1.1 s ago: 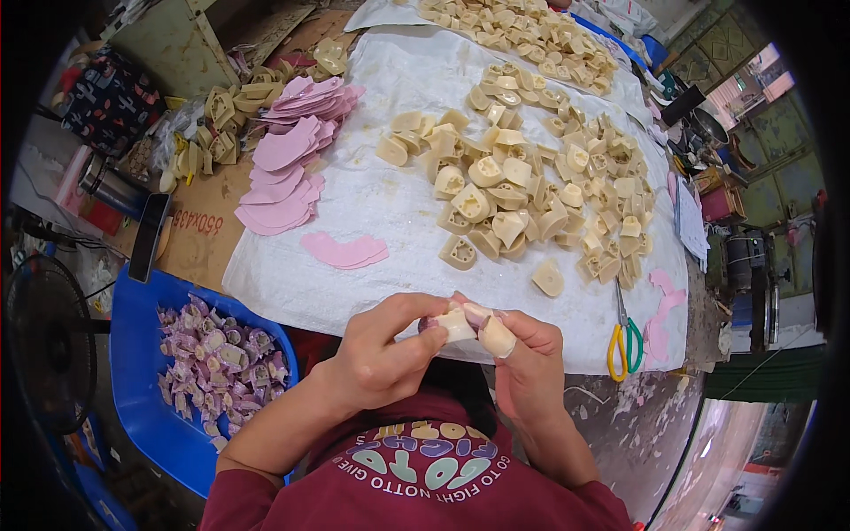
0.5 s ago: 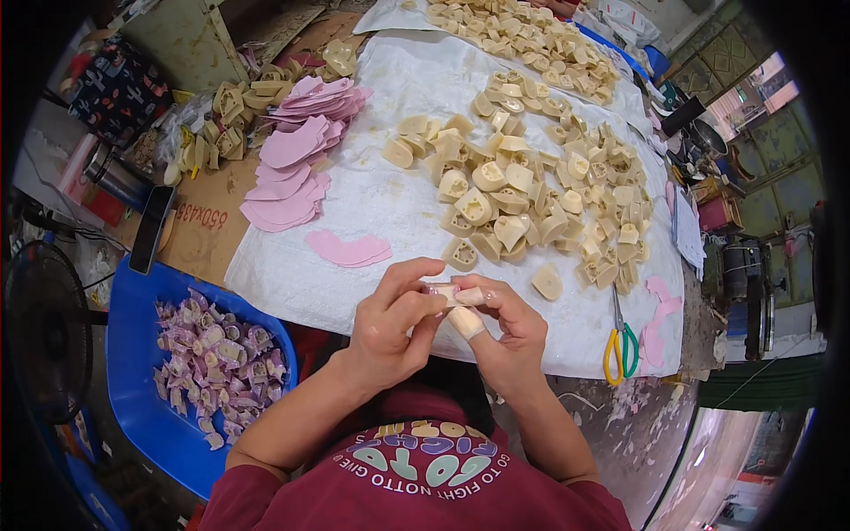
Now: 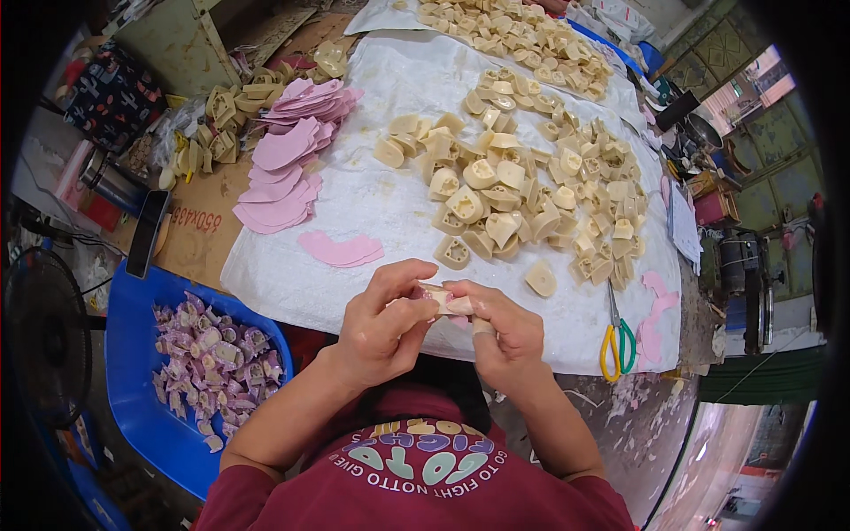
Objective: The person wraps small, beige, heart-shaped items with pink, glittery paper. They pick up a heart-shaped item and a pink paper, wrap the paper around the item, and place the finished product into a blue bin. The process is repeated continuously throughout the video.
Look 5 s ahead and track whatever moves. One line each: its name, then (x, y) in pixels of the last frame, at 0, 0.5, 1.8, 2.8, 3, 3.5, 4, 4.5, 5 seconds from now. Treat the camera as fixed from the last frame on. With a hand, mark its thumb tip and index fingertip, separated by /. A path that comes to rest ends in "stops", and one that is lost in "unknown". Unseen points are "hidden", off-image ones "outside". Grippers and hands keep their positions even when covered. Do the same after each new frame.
beige piece with pink glittery wrap: (440, 301) (443, 305) (428, 293) (421, 296) (419, 293) (425, 295) (429, 305) (440, 318) (437, 313)
left hand: (428, 312)/(435, 305) (429, 315)/(436, 308) (428, 295)/(430, 269) (409, 265)/(416, 233) (413, 268)/(418, 239) (413, 284)/(417, 239) (434, 335)/(405, 235) (415, 329)/(453, 264) (431, 333)/(427, 294)
right hand: (479, 318)/(456, 297) (486, 320)/(459, 301) (456, 299)/(458, 297) (425, 301)/(409, 266) (413, 310)/(412, 268) (422, 321)/(422, 271) (432, 322)/(421, 269) (457, 297)/(439, 292) (458, 300)/(446, 285)

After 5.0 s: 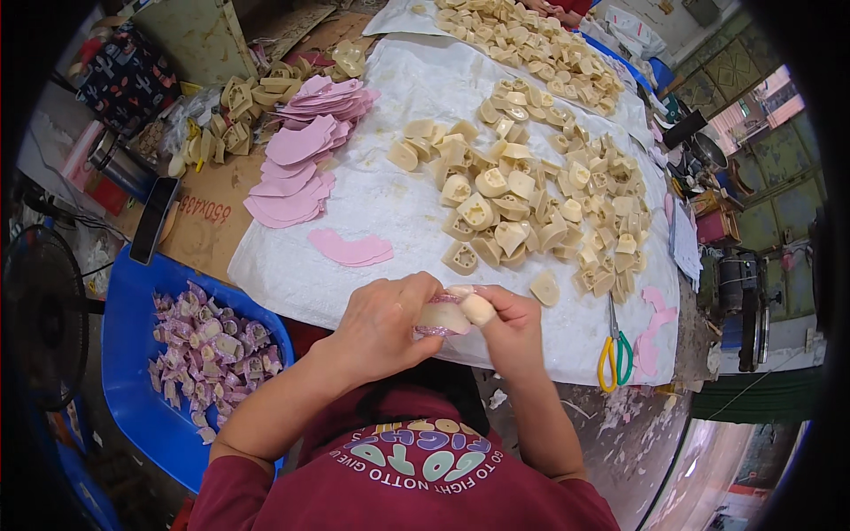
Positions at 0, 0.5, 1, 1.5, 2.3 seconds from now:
beige piece with pink glittery wrap: (444, 316) (451, 303) (447, 290) (445, 290) (452, 306)
left hand: (437, 335)/(436, 297) (456, 317)/(435, 290) (454, 311)/(428, 283) (442, 304)/(436, 253) (449, 310)/(451, 284)
right hand: (465, 304)/(454, 289) (476, 290)/(464, 273) (464, 295)/(455, 264) (458, 294)/(437, 307) (474, 280)/(459, 318)

